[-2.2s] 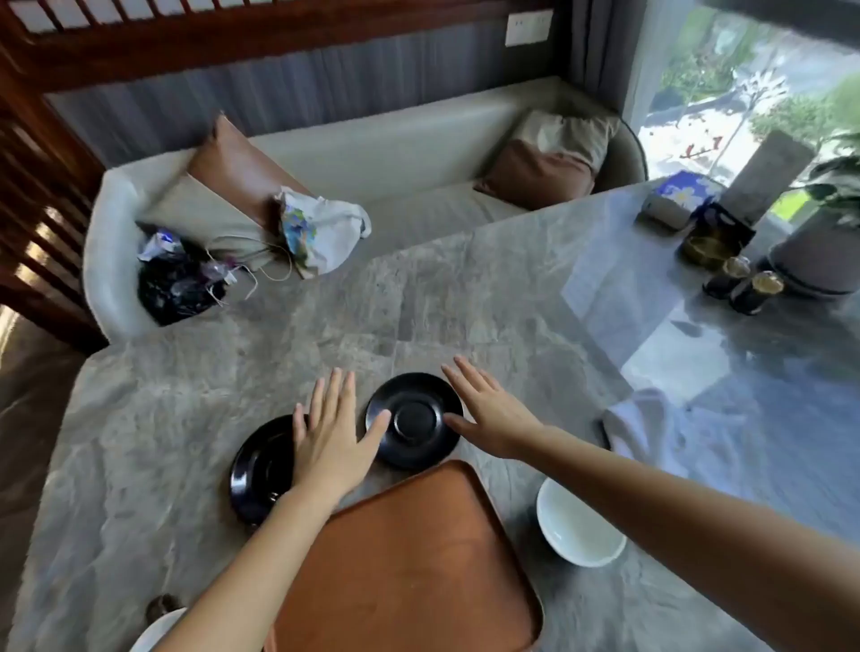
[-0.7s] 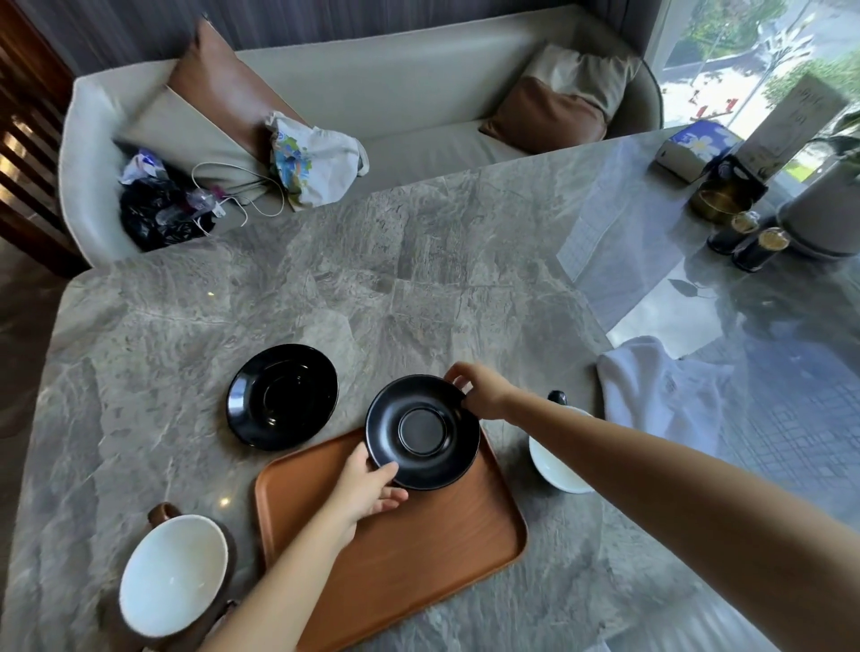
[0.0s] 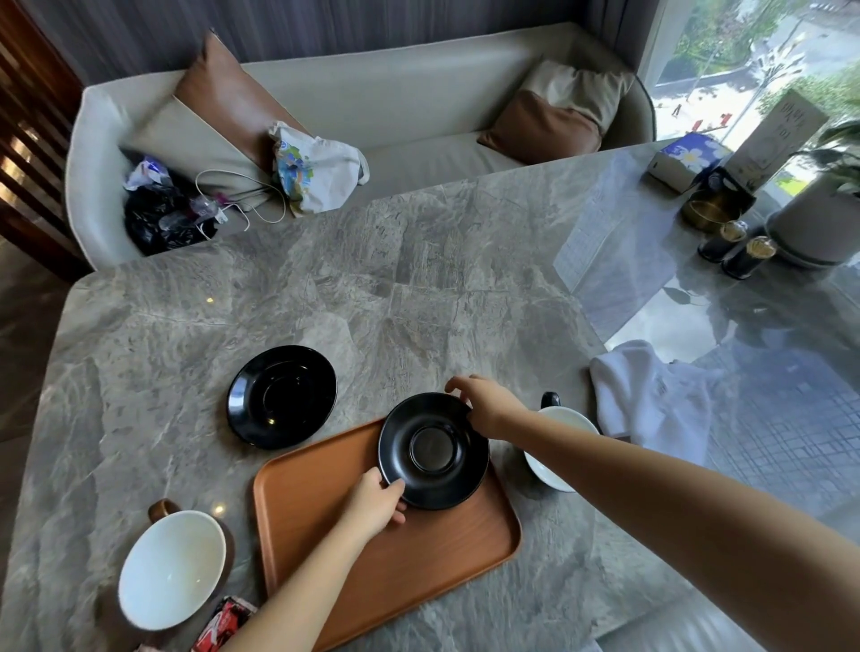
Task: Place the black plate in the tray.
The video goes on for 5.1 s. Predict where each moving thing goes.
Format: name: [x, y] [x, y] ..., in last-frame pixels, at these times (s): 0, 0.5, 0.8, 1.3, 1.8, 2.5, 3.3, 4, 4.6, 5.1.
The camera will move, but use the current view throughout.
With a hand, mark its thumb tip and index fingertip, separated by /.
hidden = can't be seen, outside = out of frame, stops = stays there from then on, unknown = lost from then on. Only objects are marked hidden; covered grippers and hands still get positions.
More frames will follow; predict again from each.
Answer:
glossy black saucer: [282, 397] [282, 397] [282, 397] [282, 397] [282, 397] [291, 399] [313, 488] [306, 501] [302, 502] [299, 503]
left hand: [399, 478]/[401, 482] [399, 475]/[396, 495] [399, 475]/[394, 495] [368, 457]/[355, 475] [241, 418]/[216, 417] [245, 414]/[244, 405] [264, 487]/[238, 510] [246, 496]/[245, 501] [242, 497]/[251, 486] [239, 499]/[249, 496]
right hand: [462, 407]/[447, 388] [471, 406]/[446, 395] [471, 408]/[446, 392] [430, 404]/[430, 380] [334, 387]/[339, 376] [346, 376]/[332, 366] [361, 437]/[338, 429] [354, 448]/[336, 437] [352, 445]/[337, 432] [342, 443]/[336, 427]

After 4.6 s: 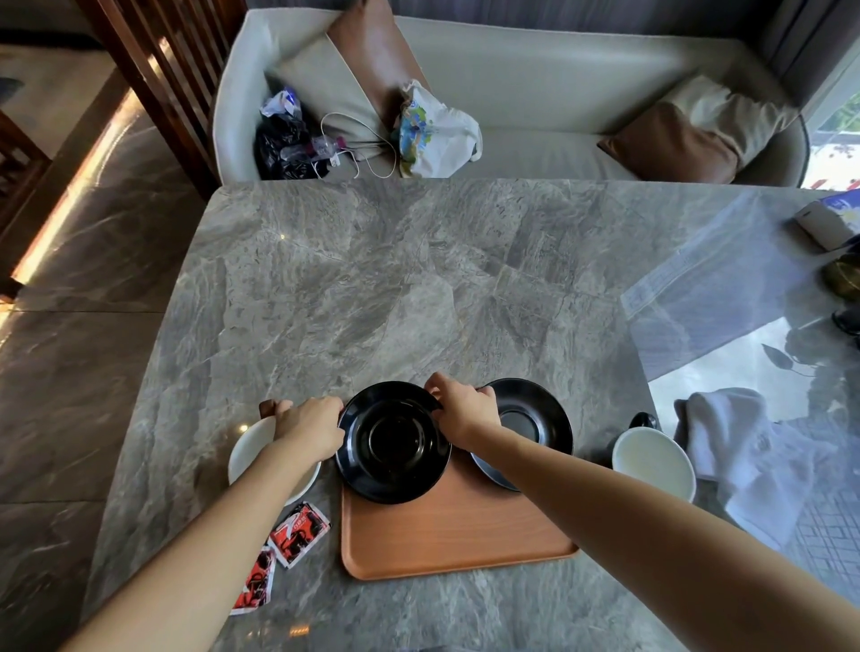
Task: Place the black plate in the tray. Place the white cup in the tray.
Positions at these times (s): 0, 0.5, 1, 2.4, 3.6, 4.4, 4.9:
white cup with black handle: [653, 467] [653, 467] [653, 467] [629, 456] [525, 424] stops
left hand: [332, 420]/[339, 413] [331, 420]/[338, 420] [443, 391]/[435, 335] [602, 458]/[585, 440] [501, 432]/[489, 411] [500, 424]/[476, 405] [347, 411]/[325, 380]
right hand: [441, 404]/[428, 389] [433, 399]/[429, 383] [498, 415]/[502, 368] [649, 449]/[630, 446] [549, 412]/[539, 401] [545, 415]/[544, 406] [432, 386]/[425, 359]

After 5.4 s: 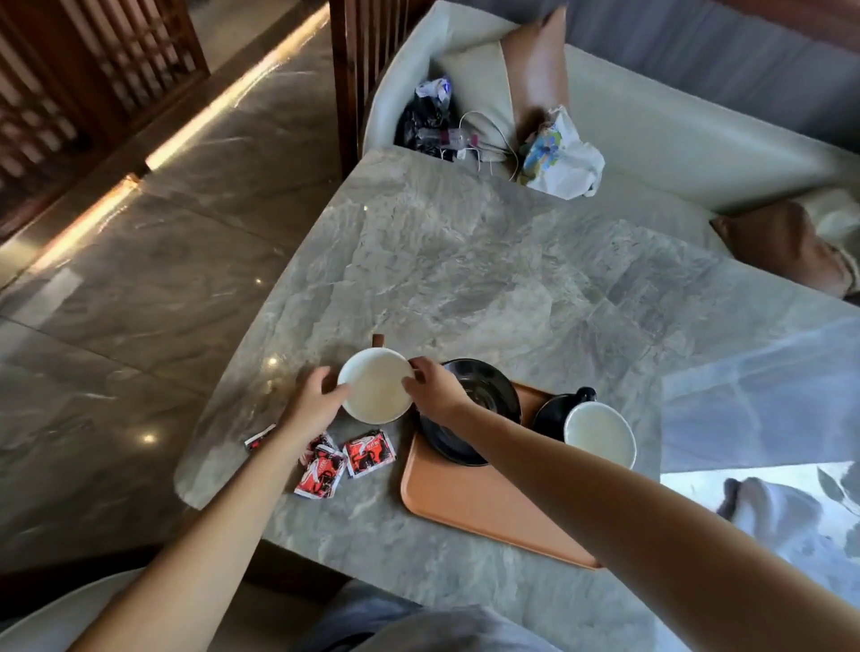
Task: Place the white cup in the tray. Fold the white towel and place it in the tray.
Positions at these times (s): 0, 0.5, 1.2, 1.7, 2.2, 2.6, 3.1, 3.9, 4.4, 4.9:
white cup with brown handle: [375, 384] [374, 387] [465, 407] [473, 407] [473, 405] [477, 404] [475, 400] [475, 399] [481, 402] [481, 402]
left hand: [348, 387]/[331, 370] [348, 395]/[328, 368] [436, 409]/[434, 390] [447, 405]/[446, 388] [445, 404]/[447, 388] [454, 404]/[450, 390] [452, 398]/[452, 385] [457, 387]/[454, 379] [526, 406]/[511, 353] [713, 502]/[706, 437]
right hand: [404, 378]/[407, 368] [403, 386]/[399, 373] [493, 407]/[488, 396] [501, 409]/[495, 398] [502, 413]/[494, 401] [503, 405]/[498, 394] [499, 402]/[499, 393] [491, 406]/[501, 400] [525, 432]/[542, 388] [690, 508]/[710, 461]

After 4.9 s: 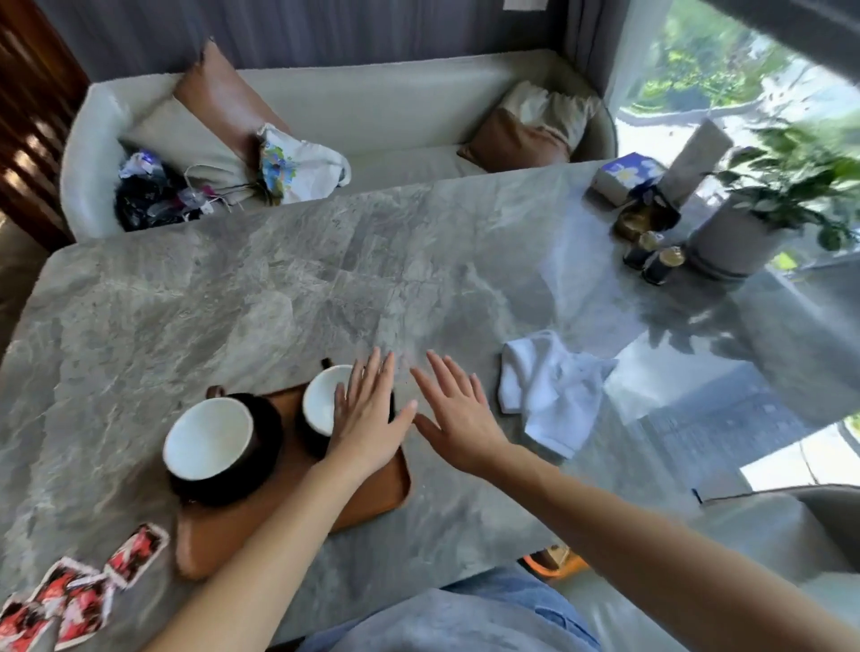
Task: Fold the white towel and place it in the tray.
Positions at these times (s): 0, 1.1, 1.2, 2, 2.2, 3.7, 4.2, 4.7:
white towel: [554, 390] [563, 386] [561, 386] [535, 207] [525, 271] [507, 365] stops
left hand: [414, 394]/[391, 346] [511, 412]/[516, 405] [505, 402]/[513, 397] [463, 162]/[443, 195] [487, 286]/[461, 302] [425, 346]/[429, 343] [493, 379]/[478, 346] [464, 381]/[438, 348]
right hand: [412, 409]/[415, 361] [529, 365]/[523, 375] [524, 349]/[522, 358] [611, 164]/[603, 171] [600, 244]/[597, 257] [573, 319]/[569, 321] [504, 378]/[493, 348] [544, 363]/[540, 331]

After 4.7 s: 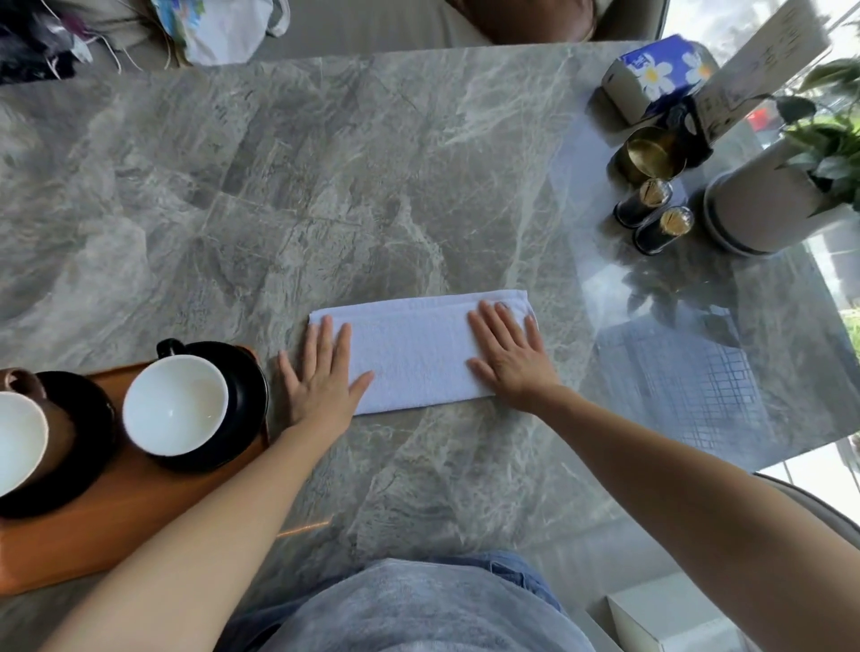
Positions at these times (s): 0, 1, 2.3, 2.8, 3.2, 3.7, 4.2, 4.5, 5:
white towel: [421, 351] [417, 389] [390, 384] [390, 380] [390, 378] [392, 369] [390, 366] [391, 369] [404, 479]
left hand: [368, 369]/[339, 323] [354, 311]/[344, 287] [374, 509]/[362, 497] [371, 495]/[387, 470] [376, 505]/[393, 481] [356, 498]/[369, 465] [362, 436]/[351, 433] [357, 432]/[354, 428] [360, 461]/[359, 439]
right hand: [473, 355]/[477, 309] [437, 467]/[438, 439] [464, 468]/[454, 460] [455, 431]/[437, 412] [457, 419]/[426, 401] [457, 413]/[433, 397] [455, 400]/[444, 399] [463, 406]/[452, 412] [444, 438]/[444, 445]

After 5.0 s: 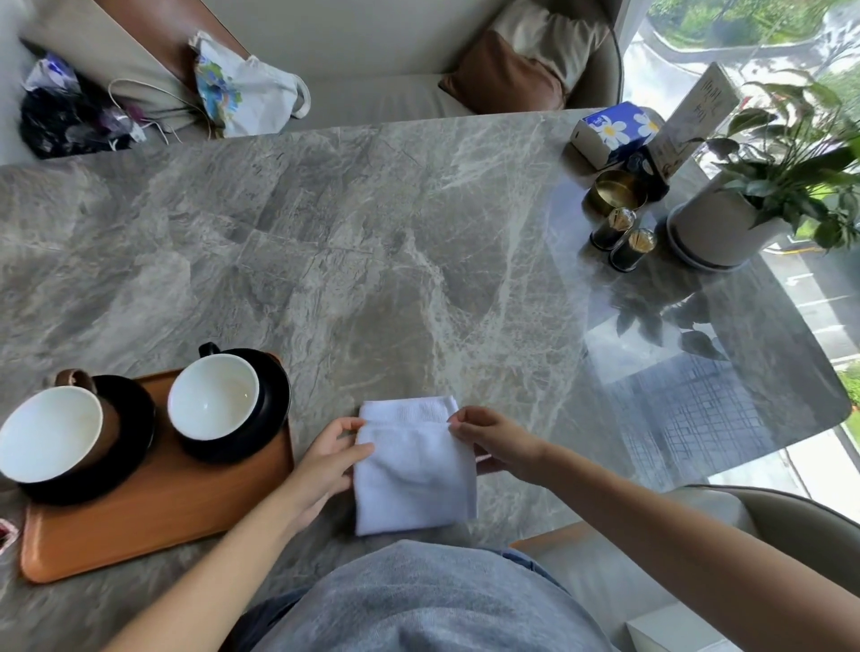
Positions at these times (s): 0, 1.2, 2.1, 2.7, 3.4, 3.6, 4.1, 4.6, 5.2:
white towel: [414, 465] [409, 451] [409, 451] [408, 406] [410, 399] [413, 412] [422, 429] stops
left hand: [373, 445]/[373, 428] [400, 484]/[388, 429] [387, 538]/[387, 444] [375, 470]/[387, 434] [376, 449]/[383, 422] [387, 439]/[377, 427] [387, 422]/[375, 429] [387, 416]/[378, 413] [385, 414]/[383, 411]
right hand: [449, 425]/[450, 431] [405, 455]/[403, 400] [450, 514]/[425, 441] [460, 459]/[447, 426] [460, 425]/[449, 413] [462, 413]/[454, 405] [463, 403]/[457, 401] [464, 404]/[459, 399] [467, 410]/[458, 404]

